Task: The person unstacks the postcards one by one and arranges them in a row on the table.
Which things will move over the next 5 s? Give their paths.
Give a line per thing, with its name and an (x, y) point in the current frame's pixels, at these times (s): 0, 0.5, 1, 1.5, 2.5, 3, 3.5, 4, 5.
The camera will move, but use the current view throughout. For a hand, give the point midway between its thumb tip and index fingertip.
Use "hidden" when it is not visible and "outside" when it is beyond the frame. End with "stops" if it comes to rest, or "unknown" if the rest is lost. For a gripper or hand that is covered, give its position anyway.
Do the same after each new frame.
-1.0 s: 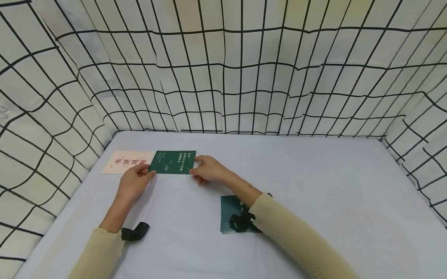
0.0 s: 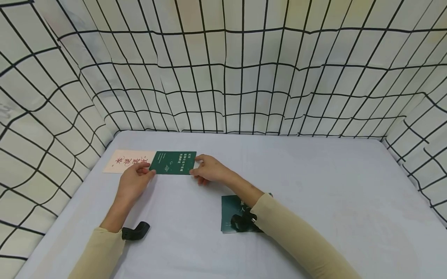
green postcard reading 星河滚烫 人间理想: (241, 209) (241, 209) (241, 209) (241, 209) (241, 209) (241, 209) (241, 209) (249, 213) (249, 217)
left hand: (145, 168) (154, 162) (175, 164) (196, 171) (215, 185) (222, 196) (225, 205) (225, 209) (225, 211)
right hand: (184, 165) (187, 161) (200, 162) (218, 167) (238, 182) (244, 192) (247, 201) (247, 210) (248, 214)

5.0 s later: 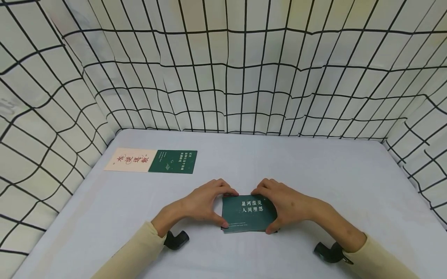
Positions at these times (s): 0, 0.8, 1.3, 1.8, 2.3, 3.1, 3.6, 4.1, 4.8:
green postcard reading 星河滚烫 人间理想: (250, 213) (250, 208) (248, 196) (244, 189) (242, 182) (236, 172) (233, 168) (228, 163) (222, 163)
left hand: (225, 210) (226, 209) (224, 195) (221, 188) (215, 181) (209, 172) (207, 168) (202, 163) (197, 162)
right hand: (248, 213) (248, 207) (247, 196) (252, 190) (251, 183) (245, 173) (242, 170) (237, 165) (229, 164)

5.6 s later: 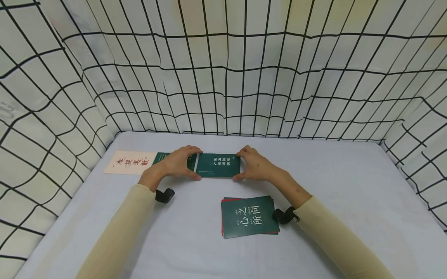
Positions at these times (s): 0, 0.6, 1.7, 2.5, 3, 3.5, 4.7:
left hand: (194, 164) (193, 164) (193, 164) (198, 161) (212, 177) (218, 186) (228, 205)
right hand: (226, 167) (225, 167) (227, 167) (231, 165) (241, 168) (244, 176) (250, 204)

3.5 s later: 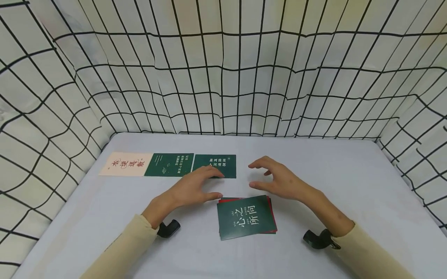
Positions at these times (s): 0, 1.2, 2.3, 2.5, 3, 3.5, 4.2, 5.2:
green postcard reading 心之所向: (246, 217) (246, 217) (246, 217) (246, 218) (245, 217) (246, 206) (250, 190) (257, 177)
left hand: (215, 187) (225, 206) (225, 214) (225, 214) (227, 213) (229, 206) (227, 191) (227, 177)
right hand: (241, 176) (247, 204) (249, 217) (249, 216) (249, 216) (252, 206) (257, 193) (264, 183)

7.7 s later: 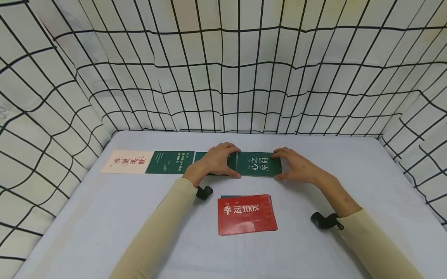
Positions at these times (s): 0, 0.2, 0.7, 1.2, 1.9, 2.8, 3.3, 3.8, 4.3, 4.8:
left hand: (231, 163) (231, 162) (231, 163) (231, 162) (227, 150) (232, 174) (231, 184) (230, 193) (229, 197) (228, 201)
right hand: (264, 167) (264, 168) (265, 169) (264, 168) (265, 163) (262, 169) (258, 179) (255, 189) (250, 198) (249, 206)

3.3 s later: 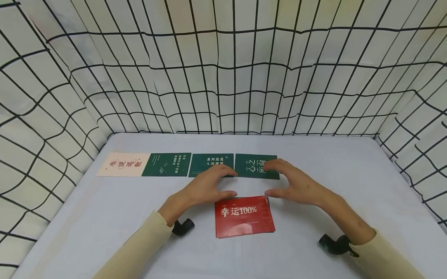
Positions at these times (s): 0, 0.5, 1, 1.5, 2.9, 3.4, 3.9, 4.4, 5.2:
red postcard reading 幸运100%: (244, 216) (244, 216) (244, 216) (244, 216) (244, 216) (244, 214) (245, 205) (247, 200) (251, 195)
left hand: (228, 185) (227, 195) (226, 199) (225, 203) (221, 213) (222, 212) (223, 207) (223, 202) (226, 195)
right hand: (255, 181) (252, 190) (247, 200) (247, 208) (246, 218) (246, 215) (250, 208) (252, 205) (254, 199)

